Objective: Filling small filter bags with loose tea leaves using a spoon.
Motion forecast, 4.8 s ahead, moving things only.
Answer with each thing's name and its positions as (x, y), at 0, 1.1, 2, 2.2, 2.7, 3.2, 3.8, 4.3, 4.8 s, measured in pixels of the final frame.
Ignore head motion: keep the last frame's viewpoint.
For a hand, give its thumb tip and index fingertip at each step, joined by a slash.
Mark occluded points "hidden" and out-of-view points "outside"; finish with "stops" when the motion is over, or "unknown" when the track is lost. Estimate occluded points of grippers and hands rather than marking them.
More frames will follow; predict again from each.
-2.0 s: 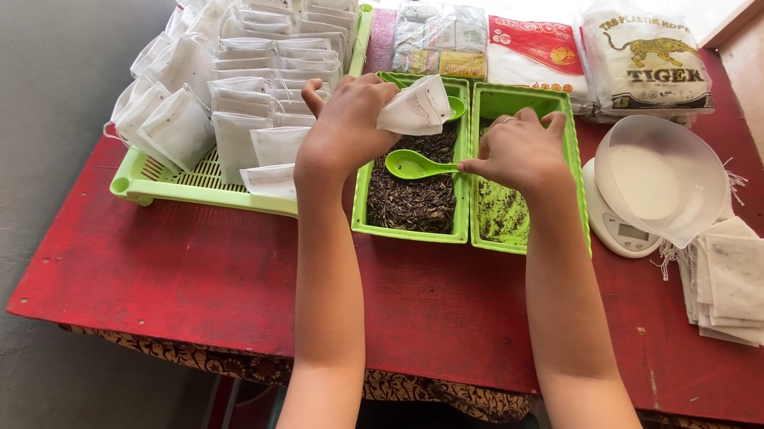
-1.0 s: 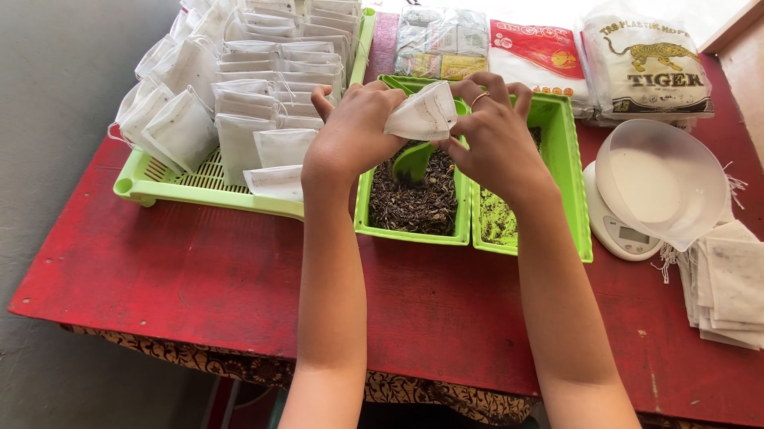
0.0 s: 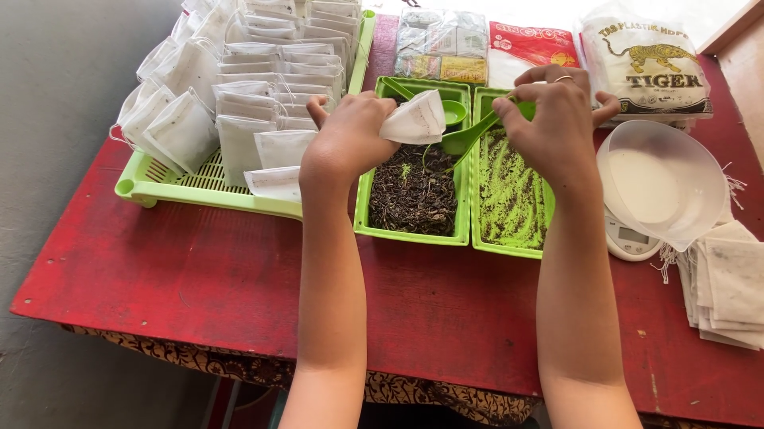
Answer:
white filter bag: (415, 119) (422, 117) (417, 114) (424, 113) (456, 104) (466, 91) (482, 62) (498, 67) (464, 76)
green plastic spoon: (473, 132) (484, 69) (436, 173) (430, 178) stops
left hand: (374, 138)/(389, 141) (437, 147)/(421, 129) (413, 145)/(396, 129) (419, 144)/(401, 124) (478, 168)/(434, 97) (454, 144)/(441, 141) (446, 120)/(433, 126) (445, 105)/(434, 100) (462, 124)/(441, 123)
right hand: (493, 105)/(504, 107) (534, 63)/(530, 63) (475, 153)/(489, 179) (485, 134)/(496, 150) (471, 100)/(474, 103) (500, 90)/(491, 74) (471, 110)/(470, 91) (478, 99)/(485, 98) (478, 104)/(477, 90)

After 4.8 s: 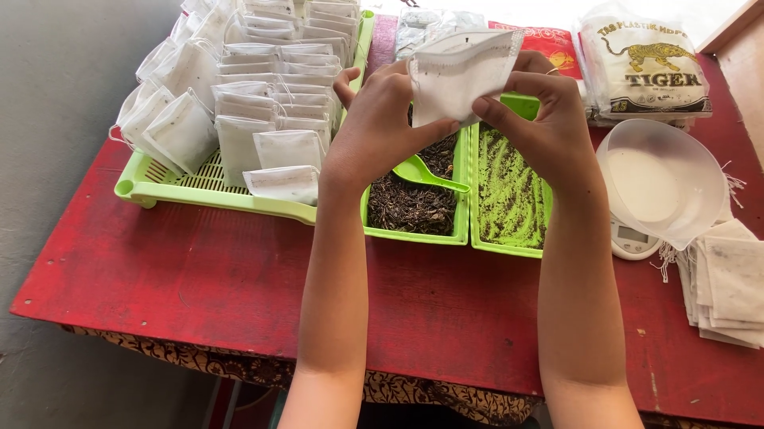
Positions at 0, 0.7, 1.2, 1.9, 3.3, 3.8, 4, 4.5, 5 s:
white filter bag: (461, 75) (465, 62) (479, 88) (468, 130) (451, 129) (452, 131) (449, 132) (440, 129) (444, 121)
left hand: (459, 123)/(438, 122) (468, 145)/(433, 139) (468, 130)/(424, 144) (464, 107)/(455, 108) (455, 105)/(438, 99) (457, 109)/(453, 108) (447, 103)/(432, 99) (449, 164)/(434, 152) (455, 145)/(466, 130)
right hand: (475, 103)/(473, 89) (470, 113)/(472, 105) (483, 101)/(482, 90) (474, 114)/(474, 104) (469, 112)/(488, 104) (464, 112)/(478, 108) (468, 111)/(479, 108) (460, 110)/(472, 107) (464, 102)/(479, 101)

